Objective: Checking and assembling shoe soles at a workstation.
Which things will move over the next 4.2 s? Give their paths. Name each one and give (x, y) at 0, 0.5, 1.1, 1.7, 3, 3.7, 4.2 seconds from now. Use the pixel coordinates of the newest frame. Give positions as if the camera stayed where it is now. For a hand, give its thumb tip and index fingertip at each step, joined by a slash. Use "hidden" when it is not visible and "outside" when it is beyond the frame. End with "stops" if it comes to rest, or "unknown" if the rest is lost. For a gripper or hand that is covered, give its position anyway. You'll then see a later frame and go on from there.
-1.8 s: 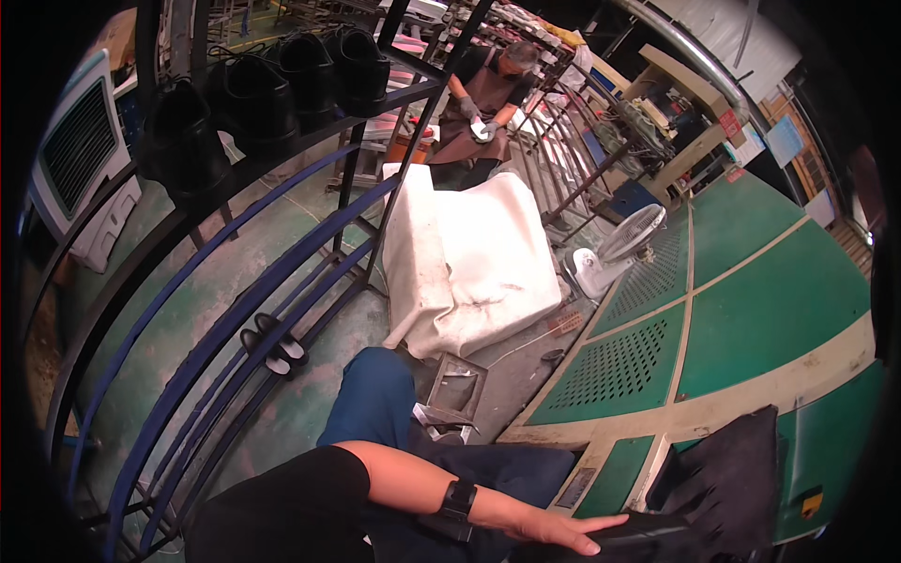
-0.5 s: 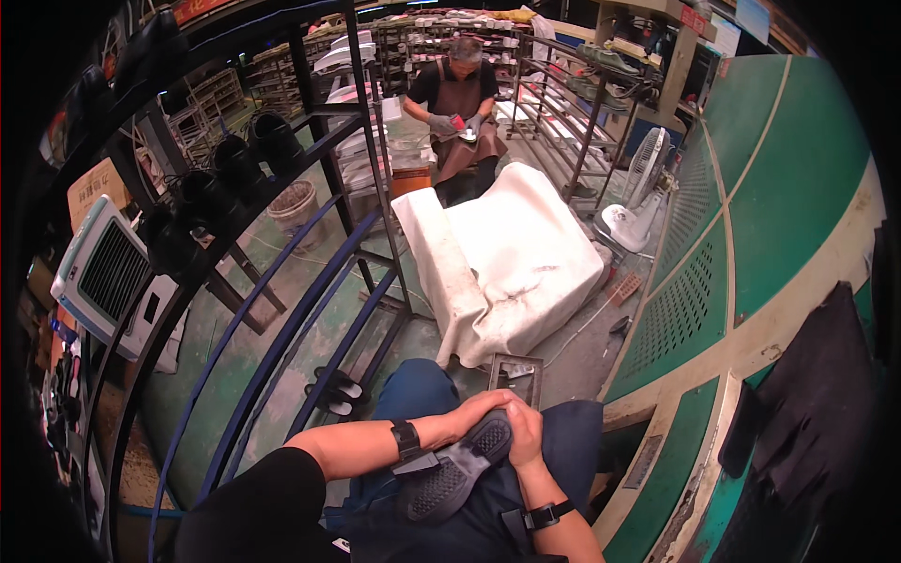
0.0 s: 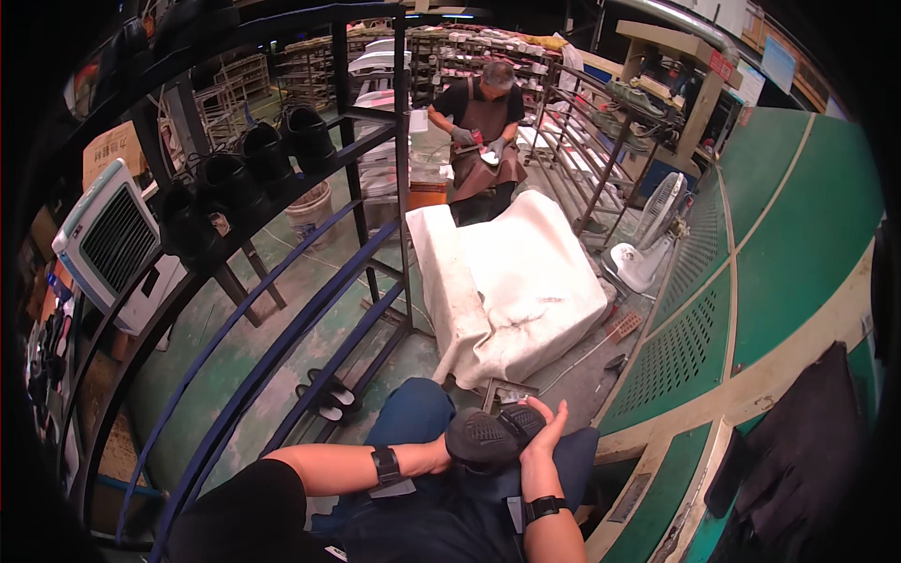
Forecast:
black leather shoe: (493, 438) (478, 446) (481, 479) (339, 391) (294, 431) hidden hidden
left hand: (486, 433)/(494, 430) (469, 420)/(500, 428) (442, 488)/(486, 479) (304, 452)/(347, 386) (332, 458)/(327, 449) (414, 367)/(423, 364) (451, 398)/(451, 394)
right hand: (563, 401)/(526, 400) (569, 400)/(536, 392) (536, 428)/(516, 428) (544, 333)/(521, 330) (547, 487)/(539, 470) (768, 556)/(766, 558) (796, 514)/(790, 526)

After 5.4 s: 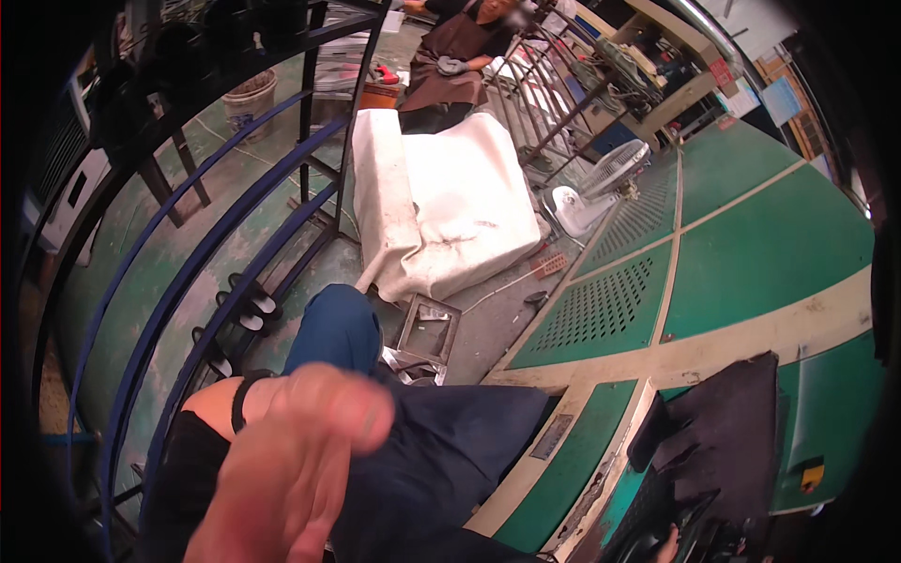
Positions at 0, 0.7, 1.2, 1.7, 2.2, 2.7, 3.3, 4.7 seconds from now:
black leather shoe: (648, 545) outside (413, 401) (399, 405) (396, 414) (433, 379) (425, 374) (405, 403)
left hand: (258, 524)/outside (504, 491)/(555, 413) (387, 375)/(419, 399) (370, 392)/(393, 393) unknown
right hand: (678, 529)/(677, 535) (686, 536)/(690, 500) (486, 363)/(471, 358) (463, 345)/(438, 343) (458, 355)/(438, 354) (492, 342)/(467, 334) (492, 334)/(469, 326) (456, 340)/(447, 336)

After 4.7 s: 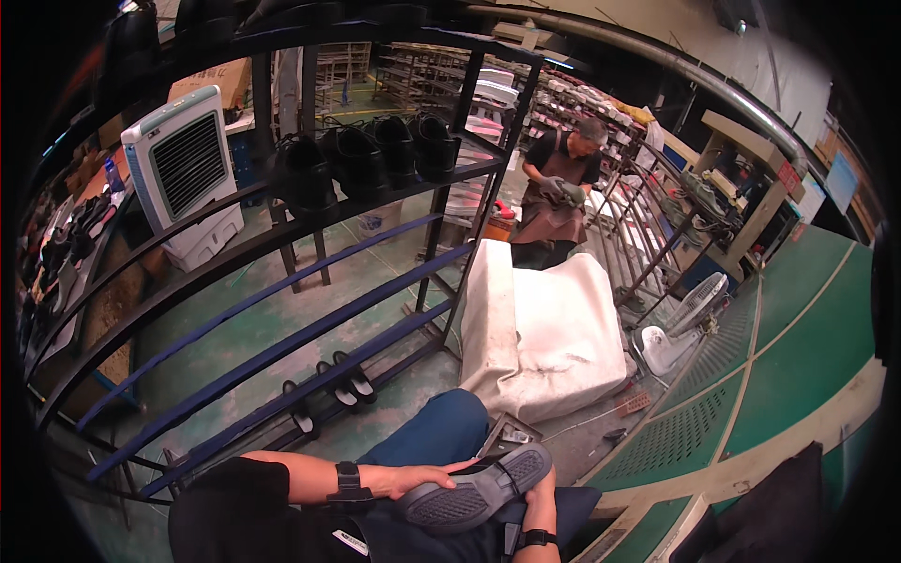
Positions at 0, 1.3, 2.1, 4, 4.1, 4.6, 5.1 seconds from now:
black leather shoe: (476, 491) (392, 383) (327, 409) hidden hidden (323, 391) (323, 391)
left hand: (453, 487)/(475, 466) (406, 421)/(400, 401) (344, 433)/(343, 424) (496, 508)/(573, 459) (479, 374)/(515, 326) (350, 320)/(343, 308) (359, 310)/(341, 310)
right hand: (534, 449)/(527, 445) (428, 403)/(419, 388) (528, 461)/(519, 462) (549, 545)/(552, 526) (554, 547)/(559, 527) (561, 548)/(564, 527) (560, 546)/(565, 524)

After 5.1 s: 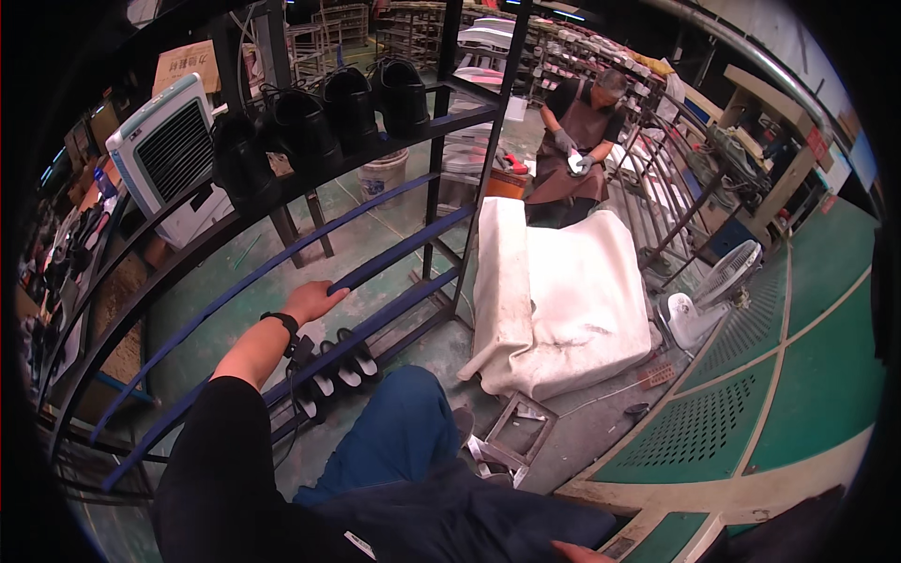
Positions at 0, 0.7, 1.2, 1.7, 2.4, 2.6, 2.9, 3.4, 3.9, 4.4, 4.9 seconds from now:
right hand: outside/(563, 542) outside/(564, 542) (565, 562)/(592, 517) (627, 533)/(681, 498) (630, 534)/(686, 501) (629, 535)/(687, 501) (630, 539)/(696, 504) outside/(576, 517) (637, 544)/(703, 507) (631, 546)/(702, 509) outside/(570, 530)

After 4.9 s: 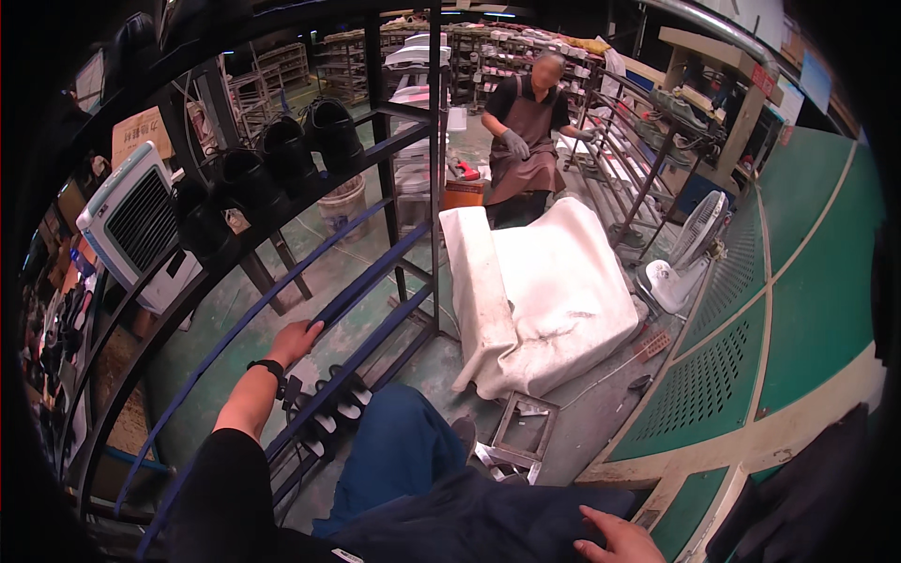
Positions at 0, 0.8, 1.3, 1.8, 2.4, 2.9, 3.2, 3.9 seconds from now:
right hand: (579, 553)/(586, 513) outside/(577, 541) (578, 552)/(583, 521) (580, 553)/(584, 519) (630, 504)/(668, 457) (578, 555)/(583, 523) (579, 555)/(583, 524) (571, 553)/(577, 523)

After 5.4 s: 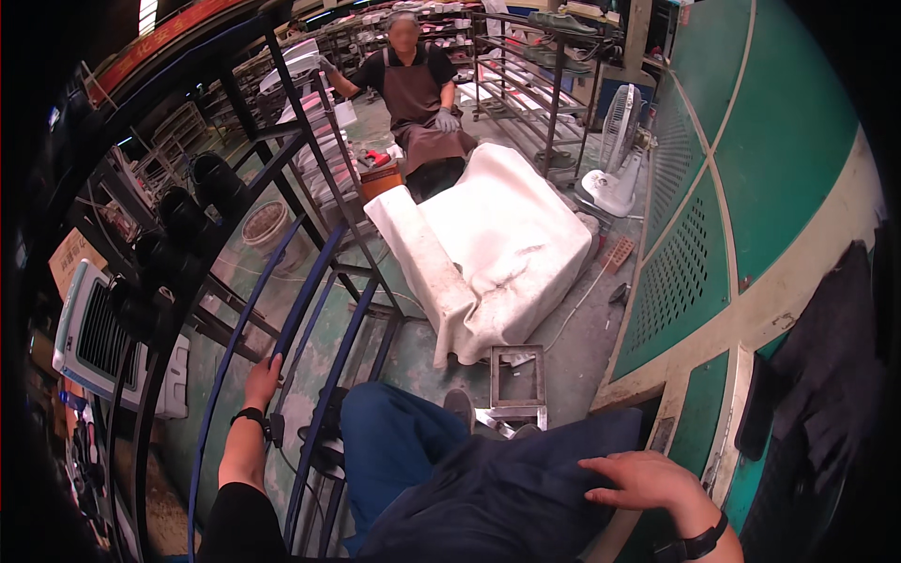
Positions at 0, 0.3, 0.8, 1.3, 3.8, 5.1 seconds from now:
black leather shoe: hidden hidden (808, 483) (808, 483) (504, 471) (509, 430)
left hand: (277, 356)/(277, 367) (285, 347)/(284, 360) (276, 345)/(281, 357) (275, 358)/(264, 345) (496, 450)/(509, 464) (472, 408)/(514, 398)
right hand: (591, 496)/(588, 463) (591, 500)/(588, 467) (588, 465)/(585, 432) unknown

